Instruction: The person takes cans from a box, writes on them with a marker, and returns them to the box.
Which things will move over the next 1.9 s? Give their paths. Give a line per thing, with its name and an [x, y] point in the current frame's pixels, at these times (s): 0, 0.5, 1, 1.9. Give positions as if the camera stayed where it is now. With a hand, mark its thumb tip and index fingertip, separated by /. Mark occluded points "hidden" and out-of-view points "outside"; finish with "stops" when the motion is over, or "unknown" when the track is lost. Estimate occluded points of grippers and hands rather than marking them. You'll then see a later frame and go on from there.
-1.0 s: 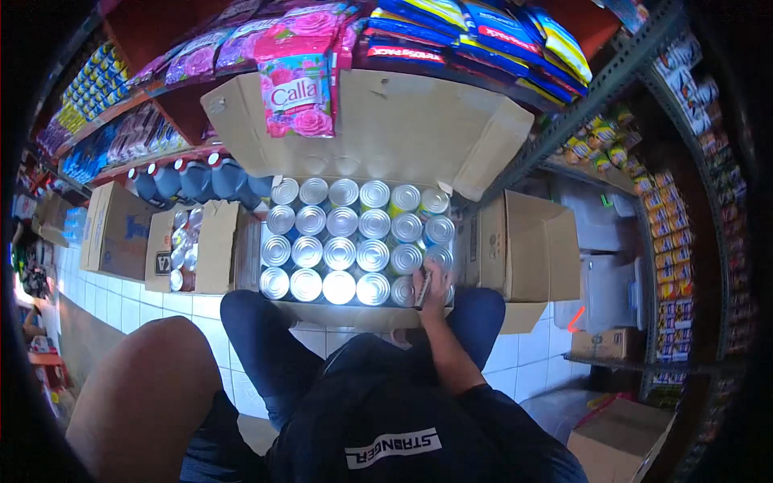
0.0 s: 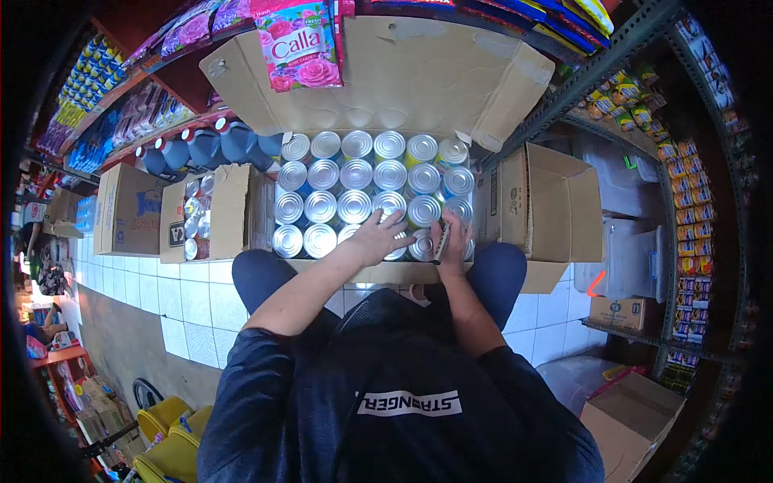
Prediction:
yellow-labeled tin can: [390, 245] [358, 225] [319, 198] [318, 191]
marker pen: [442, 242] [443, 240] [457, 229] [366, 154]
left hand: [382, 252]/[413, 237] [347, 246]/[353, 197] [314, 200]/[309, 173] [341, 212]/[312, 170]
right hand: [431, 225]/[445, 218] [435, 224]/[445, 215] [444, 209]/[447, 203] [352, 138]/[340, 145]

